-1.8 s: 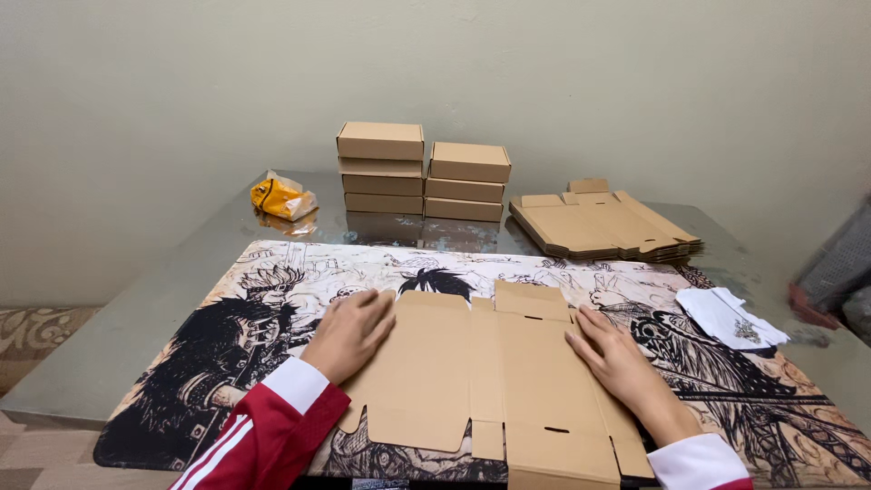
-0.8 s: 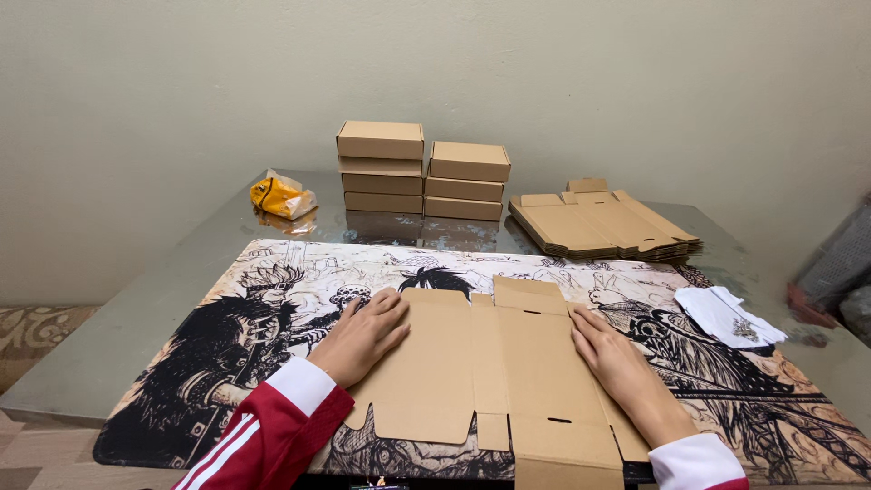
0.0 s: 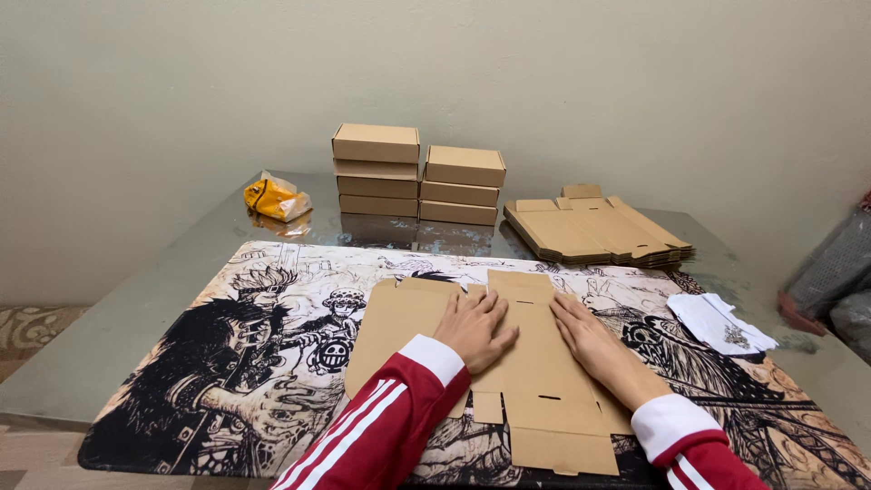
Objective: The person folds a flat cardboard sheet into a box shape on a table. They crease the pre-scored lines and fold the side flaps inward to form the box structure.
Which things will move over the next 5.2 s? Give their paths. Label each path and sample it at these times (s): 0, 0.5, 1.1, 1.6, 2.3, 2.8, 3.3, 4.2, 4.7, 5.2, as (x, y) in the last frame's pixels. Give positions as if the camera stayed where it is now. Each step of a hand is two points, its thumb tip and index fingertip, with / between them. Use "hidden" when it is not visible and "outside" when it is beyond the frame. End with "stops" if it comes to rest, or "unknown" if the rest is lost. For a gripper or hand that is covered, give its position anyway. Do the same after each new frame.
left hand: (516, 329)/(506, 302) (517, 331)/(504, 300) (527, 324)/(510, 315) (523, 315)/(509, 289) (499, 306)/(500, 276) (495, 312)/(499, 280) (495, 308)/(499, 275) (496, 305)/(499, 277) (513, 287)/(522, 273) (539, 373)/(540, 375)
right hand: (556, 321)/(546, 301) (535, 313)/(543, 326) (537, 308)/(536, 296) (532, 301)/(524, 290) (518, 296)/(522, 296) (509, 289)/(508, 289) (511, 297)/(507, 297) (530, 307)/(556, 300) (517, 307)/(552, 307) (527, 304)/(555, 302)

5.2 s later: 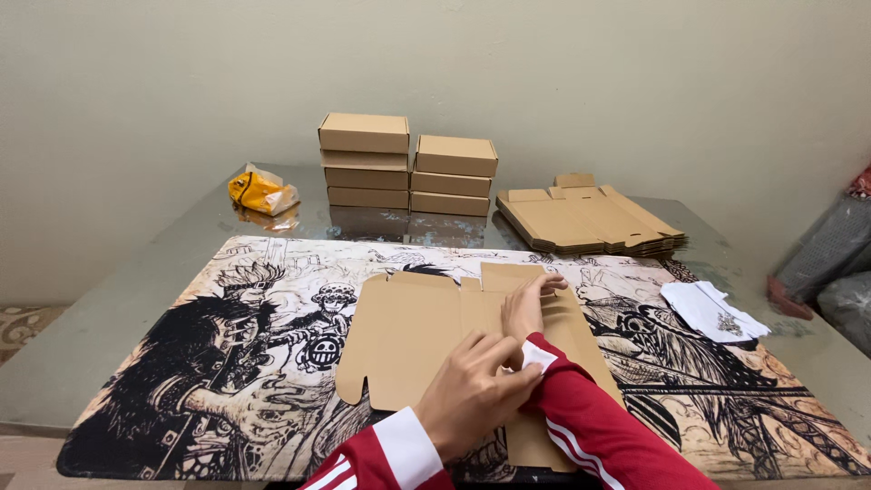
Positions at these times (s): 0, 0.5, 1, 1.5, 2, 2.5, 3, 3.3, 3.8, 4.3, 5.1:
flat die-cut cardboard sheet: (478, 340) (478, 339) (485, 338) (492, 332) (494, 333) (496, 331) (498, 331) (510, 333) stops
left hand: (533, 369)/(533, 372) (538, 367)/(537, 371) (516, 311)/(504, 288) (511, 311)/(498, 284) (508, 293)/(499, 285) (485, 270)/(483, 278) (478, 254)/(487, 292) (442, 288)/(448, 283) (419, 291)/(427, 276) (418, 288)/(424, 280) (400, 280)/(407, 258)
right hand: (520, 297)/(548, 294) (520, 303)/(541, 299) (537, 298)/(562, 296) (544, 299)/(557, 300) (508, 296)/(507, 300) (494, 293)/(496, 297) (491, 298)/(476, 283) (490, 292)/(491, 285) (458, 292)/(477, 293) (432, 288)/(451, 294) (405, 291)/(407, 274)

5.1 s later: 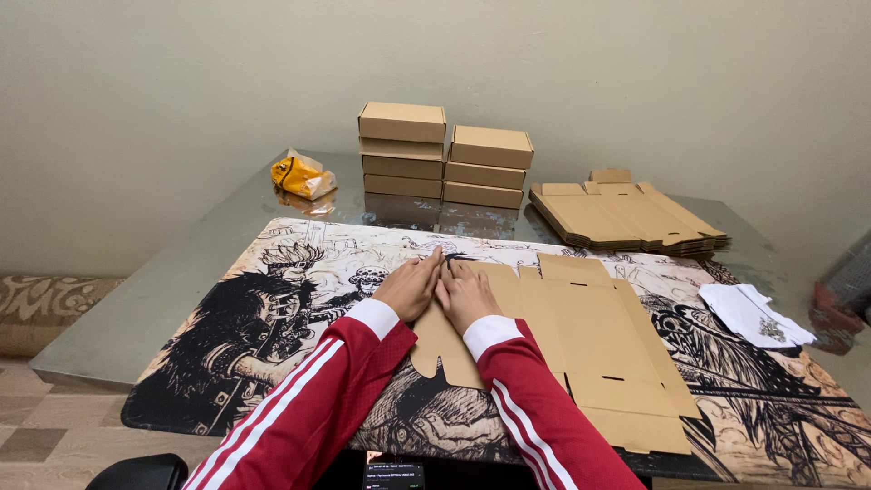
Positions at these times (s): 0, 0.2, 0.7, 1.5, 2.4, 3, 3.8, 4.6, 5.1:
flat die-cut cardboard sheet: (542, 327) (542, 326) (540, 328) (538, 332) (513, 327) (508, 324) (494, 318) stops
left hand: (434, 271)/(441, 250) (435, 272)/(441, 249) (434, 277)/(446, 262) (454, 274)/(456, 270) (456, 271)/(454, 283) (472, 274)/(453, 267) (465, 268)/(456, 266) (472, 282)/(456, 263) (481, 289)/(474, 272)
right hand: (437, 282)/(440, 266) (438, 282)/(441, 264) (422, 339)/(441, 283) (430, 359)/(444, 291) (431, 355)/(440, 290) (440, 352)/(472, 290) (460, 354)/(468, 291) (478, 360)/(478, 293) (511, 365)/(508, 300)

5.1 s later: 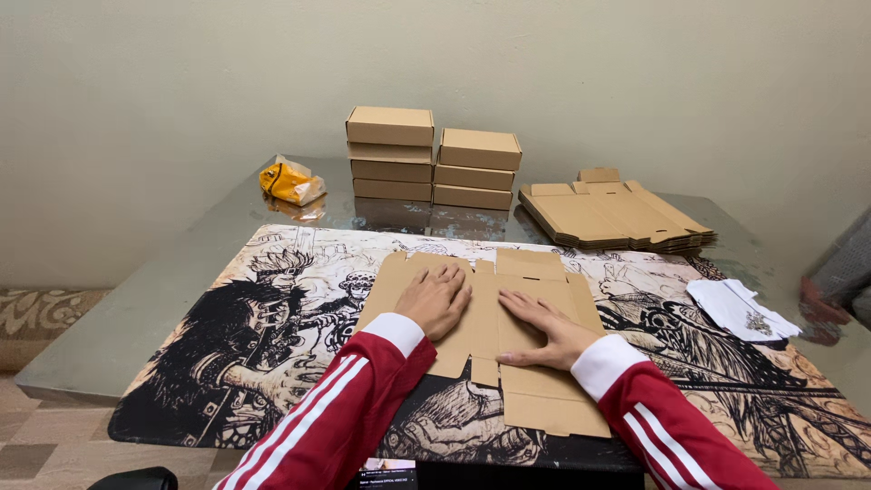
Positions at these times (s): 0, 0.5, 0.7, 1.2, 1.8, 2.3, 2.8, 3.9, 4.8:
flat die-cut cardboard sheet: (485, 316) (473, 314) (474, 314) (475, 314) (471, 315) (467, 304) stops
left hand: (471, 288)/(464, 272) (482, 296)/(476, 276) (488, 303)/(475, 276) (510, 354)/(493, 286) (510, 368)/(503, 298) (504, 354)/(496, 288) (503, 348)/(495, 284) (502, 349)/(494, 286) (513, 342)/(494, 284)
right hand: (502, 363)/(498, 299) (496, 359)/(491, 296) (543, 361)/(532, 301) (562, 365)/(554, 303) (567, 387)/(554, 306) (558, 382)/(548, 299) (551, 375)/(544, 296) (548, 368)/(544, 302) (554, 335)/(544, 298)

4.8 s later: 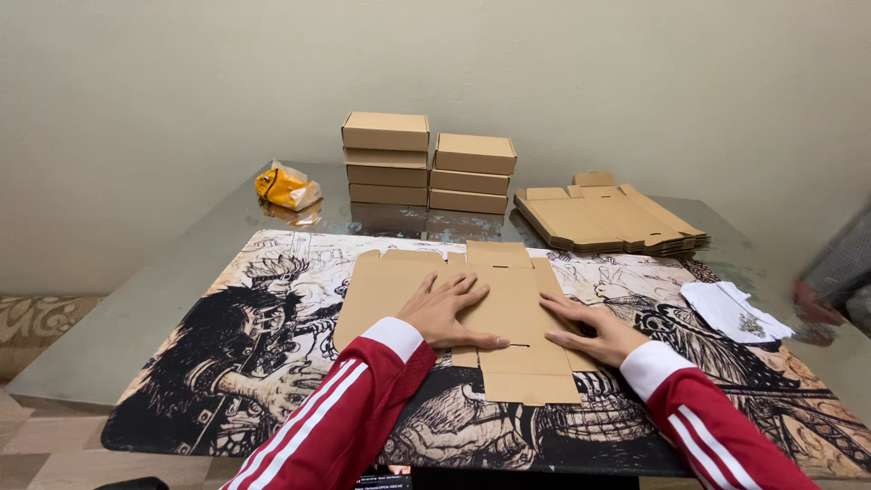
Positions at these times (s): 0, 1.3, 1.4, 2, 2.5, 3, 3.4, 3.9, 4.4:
flat die-cut cardboard sheet: (460, 308) (464, 318) (466, 321) (471, 322) (467, 321) (469, 320) (481, 319) (486, 319) (489, 322)
left hand: (507, 344)/(488, 287) (512, 357)/(498, 299) (516, 362)/(500, 304) (523, 342)/(505, 300) (497, 284)/(499, 267) (498, 282)/(498, 264) (510, 282)/(510, 264) (515, 290)/(511, 282) (506, 289)/(507, 289)
right hand: (548, 337)/(538, 300) (536, 291)/(533, 277) (544, 297)/(548, 289) (519, 273)/(523, 264) (510, 273)/(515, 266) (508, 278)/(515, 265) (538, 286)/(559, 284) (534, 287)/(548, 292) (511, 281)/(521, 290)

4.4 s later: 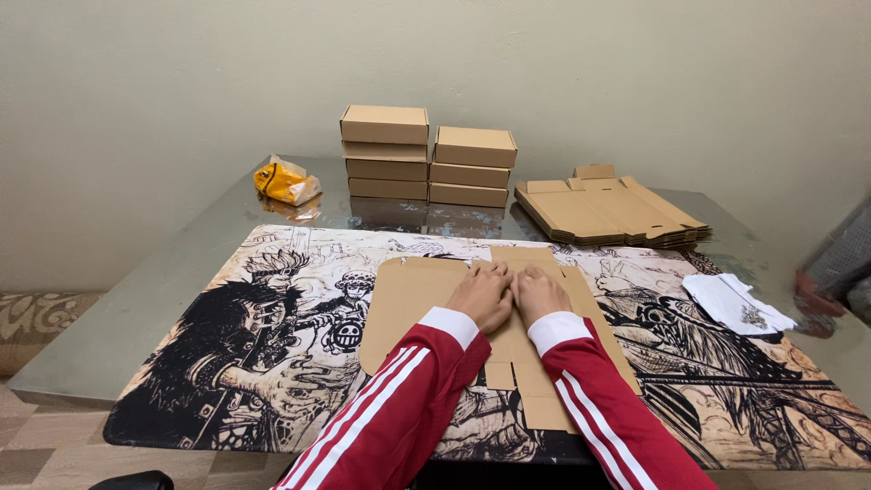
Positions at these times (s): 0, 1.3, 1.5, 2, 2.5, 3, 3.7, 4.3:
left hand: (510, 288)/(511, 288) (430, 280)/(439, 265) (430, 275)/(433, 263) (426, 277)/(420, 281) (436, 271)/(427, 262) (388, 219)/(403, 228) (416, 245)/(415, 239) (429, 262)/(424, 260)
right hand: (515, 279)/(524, 288) (472, 278)/(480, 276) (468, 281)/(473, 287) (447, 278)/(458, 278) (435, 279)/(441, 273) (412, 286)/(414, 273) (395, 298)/(394, 270) (439, 282)/(438, 281)

